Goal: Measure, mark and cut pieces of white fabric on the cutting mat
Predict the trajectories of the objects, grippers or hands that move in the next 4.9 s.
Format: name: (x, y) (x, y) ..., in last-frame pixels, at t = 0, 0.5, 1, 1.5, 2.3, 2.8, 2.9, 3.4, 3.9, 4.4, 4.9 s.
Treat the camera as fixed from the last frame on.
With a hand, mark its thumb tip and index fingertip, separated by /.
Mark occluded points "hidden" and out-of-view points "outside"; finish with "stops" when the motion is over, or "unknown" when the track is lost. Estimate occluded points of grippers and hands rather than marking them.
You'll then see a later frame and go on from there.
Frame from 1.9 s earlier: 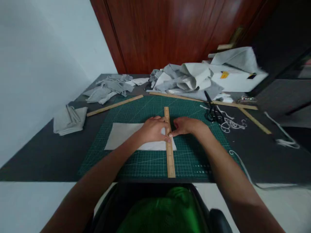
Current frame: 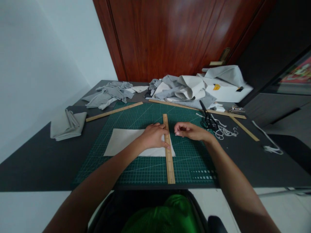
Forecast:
pink tailor's chalk: (177, 133) (175, 150) (175, 153) (174, 152) (172, 145) (173, 146) (173, 146) (172, 143) (171, 135) (171, 130) (171, 131)
right hand: (175, 135)/(176, 135) (178, 158)/(177, 152) (175, 158)/(174, 154) (174, 159)/(174, 154) (173, 145)/(173, 147) (173, 149)/(174, 149) (172, 149)/(173, 149) (172, 143)/(172, 145) (172, 135)/(171, 135) (172, 129)/(172, 130) (171, 131)/(170, 132)

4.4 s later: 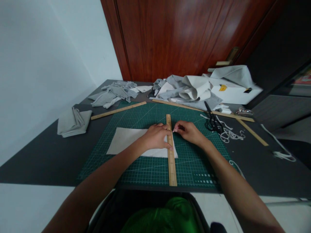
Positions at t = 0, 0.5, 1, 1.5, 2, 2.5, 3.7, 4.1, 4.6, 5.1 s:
short wooden ruler: (171, 147) (171, 147) (171, 147) (171, 147) (171, 147) (171, 147) (172, 148) (177, 148) (176, 159) (176, 170)
pink tailor's chalk: (174, 131) (174, 131) (174, 127) (180, 123) hidden hidden hidden hidden hidden hidden
left hand: (172, 149)/(169, 139) (172, 149)/(170, 139) (172, 149)/(168, 140) (172, 148)/(169, 140) (168, 146)/(170, 140) (167, 147)/(170, 139) (162, 139)/(162, 138) (162, 130)/(160, 134) (167, 127)/(162, 134) (164, 122)/(162, 134)
right hand: (175, 130)/(175, 131) (174, 131)/(173, 132) (174, 126)/(173, 127) (180, 118)/(182, 119) (171, 131)/(168, 134) (171, 131)/(165, 132) (176, 136)/(172, 136) (184, 143)/(179, 135) (185, 145)/(187, 145) (182, 148)/(182, 147)

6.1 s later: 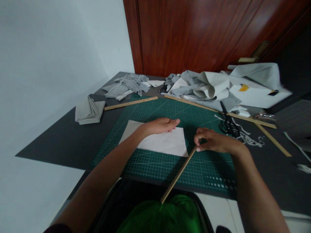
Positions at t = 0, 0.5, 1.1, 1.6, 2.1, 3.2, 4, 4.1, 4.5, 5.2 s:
short wooden ruler: (182, 169) (179, 159) (160, 141) (164, 140) (176, 138) (169, 138) (165, 134) (164, 134) (159, 135) (153, 134)
left hand: (181, 120)/(174, 132) (178, 117)/(174, 131) (179, 129)/(173, 133) (174, 138)/(174, 136) (176, 139)/(176, 136) (178, 147)/(178, 139) (178, 147)/(181, 133) (178, 147)/(181, 133) (177, 146)/(181, 133) (177, 147)/(184, 127)
right hand: (195, 150)/(199, 149) (193, 142)/(192, 144) (183, 140)/(184, 140) (187, 142)/(188, 141) (185, 144)/(192, 146) (183, 141)/(186, 141) (183, 138)/(187, 138) (186, 139)/(190, 139) (185, 138)/(188, 141) (177, 138)/(174, 141)

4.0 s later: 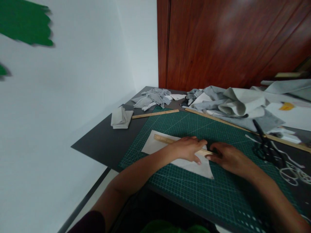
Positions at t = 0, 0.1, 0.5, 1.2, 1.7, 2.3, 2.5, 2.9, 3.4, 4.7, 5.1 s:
short wooden ruler: (186, 147) (185, 146) (180, 146) (174, 144) (174, 145) (174, 144) (173, 143) (174, 145) (174, 144) (174, 141) (174, 141)
left hand: (200, 163)/(205, 148) (200, 163)/(204, 148) (200, 162)/(205, 148) (199, 162)/(209, 142) (191, 165)/(183, 142) (177, 160)/(174, 144) (178, 162)/(175, 145) (180, 165)/(175, 146) (181, 166)/(174, 146) (179, 164)/(175, 146) (176, 154)/(172, 138)
right hand: (206, 154)/(210, 155) (211, 156)/(214, 156) (209, 155)/(212, 158) (200, 153)/(195, 155) (199, 156)/(195, 156) (200, 154)/(195, 155) (200, 154)/(195, 154) (200, 156)/(196, 155) (198, 155)/(194, 154) (196, 150)/(192, 149) (196, 149)/(191, 148)

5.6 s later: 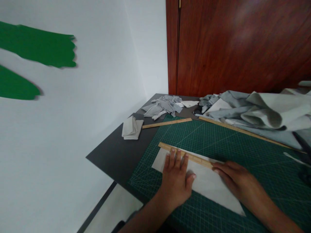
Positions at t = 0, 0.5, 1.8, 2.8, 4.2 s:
left hand: (193, 177)/(188, 156) (193, 177)/(187, 157) (192, 178)/(188, 156) (193, 179)/(188, 157) (190, 169)/(186, 153)
right hand: (218, 171)/(211, 167) (219, 174)/(213, 169) (223, 177)/(217, 173) (223, 178)/(218, 174) (218, 175)/(212, 169)

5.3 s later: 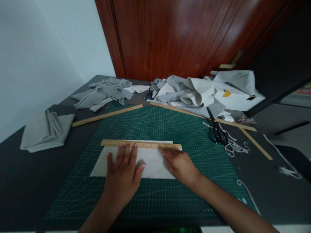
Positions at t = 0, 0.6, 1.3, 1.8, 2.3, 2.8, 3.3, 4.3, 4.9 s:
short wooden ruler: (141, 145) (141, 145) (141, 145) (140, 145) (141, 145) (140, 145) (140, 145) (141, 145) (146, 149)
left hand: (140, 163)/(136, 146) (141, 163)/(135, 148) (139, 163)/(135, 148) (139, 163)/(135, 147) (139, 164)/(135, 148) (139, 164)/(135, 148) (139, 164)/(135, 148) (139, 165)/(136, 148) (140, 171)/(136, 150)
right hand: (169, 159)/(160, 150) (169, 159)/(160, 151) (167, 158)/(160, 150) (169, 158)/(160, 148) (168, 159)/(161, 148) (169, 156)/(162, 144) (170, 155)/(162, 146) (171, 156)/(162, 147) (176, 162)/(163, 154)

